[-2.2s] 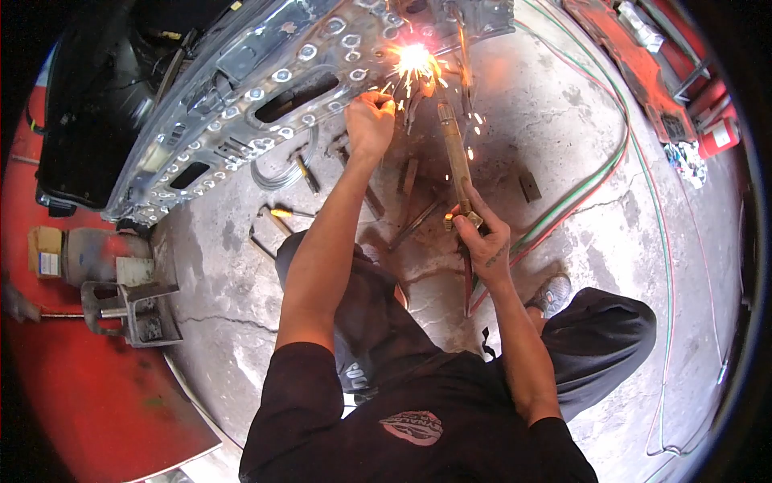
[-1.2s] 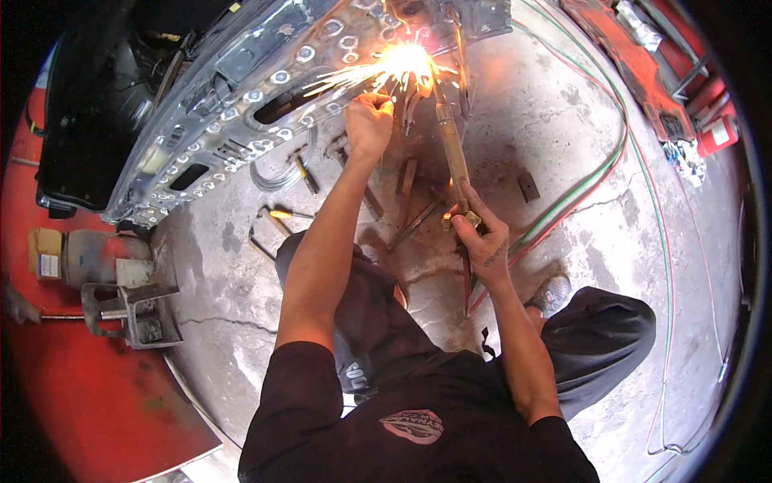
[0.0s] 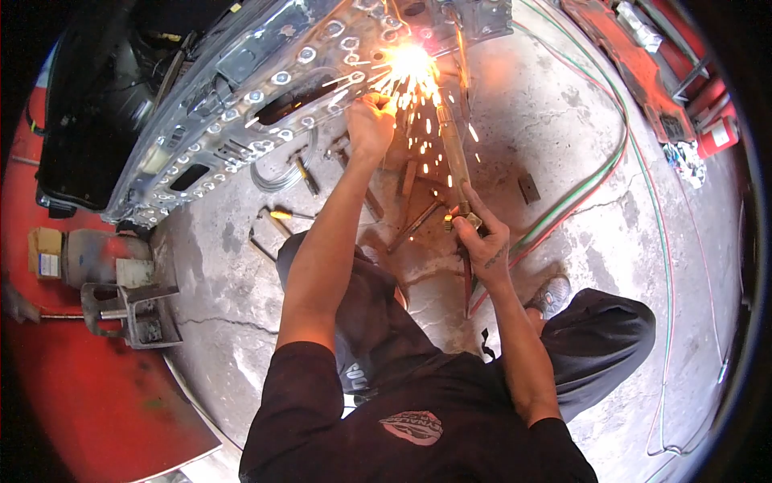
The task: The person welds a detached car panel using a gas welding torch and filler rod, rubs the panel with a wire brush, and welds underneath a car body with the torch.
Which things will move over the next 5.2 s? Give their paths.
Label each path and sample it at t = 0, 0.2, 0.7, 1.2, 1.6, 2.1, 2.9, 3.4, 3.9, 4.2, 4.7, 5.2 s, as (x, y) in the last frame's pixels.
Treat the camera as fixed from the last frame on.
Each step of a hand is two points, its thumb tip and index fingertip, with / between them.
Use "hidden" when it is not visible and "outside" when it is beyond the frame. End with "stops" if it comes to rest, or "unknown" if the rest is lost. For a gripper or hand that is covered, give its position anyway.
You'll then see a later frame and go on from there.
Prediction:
brass gas welding torch: (452, 149) (457, 151) (471, 190) (475, 192) (471, 168) (463, 152) (461, 148) stops
thin filler rod: (394, 93) (395, 98) (393, 162) (419, 180) (388, 138) (397, 119) stops
left hand: (390, 106)/(390, 105) (394, 114)/(392, 115) (397, 174)/(401, 170) (396, 206)/(403, 202) (364, 178)/(364, 175) (371, 146)/(369, 140) (373, 140)/(373, 137) stops
right hand: (459, 222)/(466, 186) (462, 227)/(467, 192) (486, 254)/(486, 223) (495, 252)/(492, 222) (486, 244)/(489, 207) (468, 220)/(474, 187) stops

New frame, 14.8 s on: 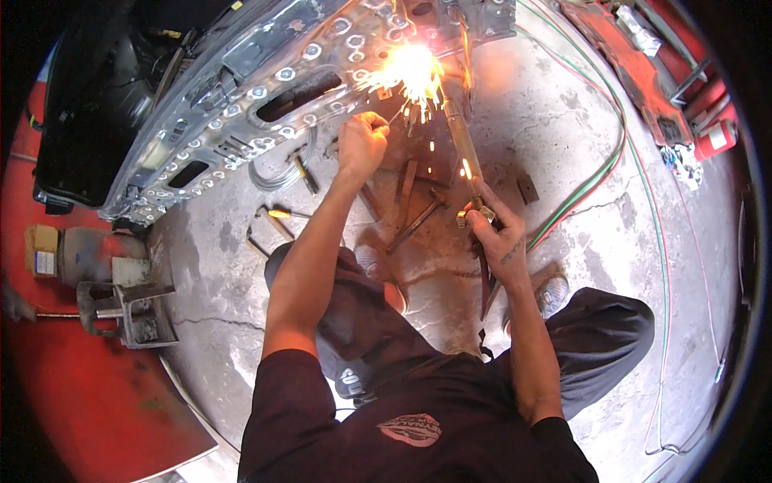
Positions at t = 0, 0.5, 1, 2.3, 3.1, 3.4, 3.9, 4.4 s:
brass gas welding torch: (463, 145) (466, 147) (466, 148) (569, 177) (593, 185) (590, 178) (584, 174) (580, 171)
thin filler rod: (401, 110) (402, 110) (401, 112) (466, 223) stops
small metal-handled hammer: (416, 223) (416, 223) (416, 223) (430, 209) (411, 91) (404, 79) (401, 131) (382, 97)
left hand: (385, 128)/(383, 127) (387, 130)/(385, 128) (389, 132)/(387, 131) (419, 225)/(415, 220) (385, 115)/(374, 107) (378, 103)/(368, 98) (386, 160)/(381, 163) (392, 110)/(392, 111)
right hand: (473, 215)/(475, 183) (475, 214)/(477, 181) (475, 214)/(477, 181) (581, 214)/(577, 203) (600, 225)/(597, 210) (598, 219)/(596, 205) (596, 215)/(592, 200) (592, 210)/(591, 200)

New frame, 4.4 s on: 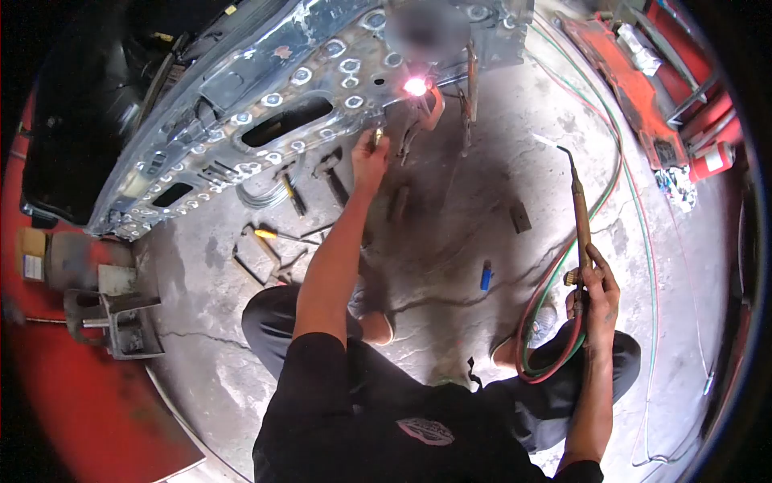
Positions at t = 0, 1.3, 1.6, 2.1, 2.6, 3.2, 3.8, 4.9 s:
brass gas welding torch: (581, 220) (603, 227) (607, 229) (609, 219) (618, 220) (631, 236) (642, 235) (642, 230)
small metal-handled hammer: (378, 134) (401, 233) (440, 255) (444, 243) (453, 245) (471, 248) (500, 251) (500, 251)
left hand: (386, 138)/(386, 139) (394, 240)/(388, 248) (426, 269)/(416, 268) (418, 260)/(416, 248) (424, 261)/(422, 250) (456, 210)/(446, 211) (468, 136)/(456, 137) (468, 132)/(459, 129)
right hand: (590, 265)/(588, 248) (606, 273)/(605, 250) (607, 282)/(608, 256) (606, 283)/(609, 254) (612, 289)/(616, 259) (621, 297)/(625, 267) (635, 298)/(635, 269) (641, 296)/(636, 269)

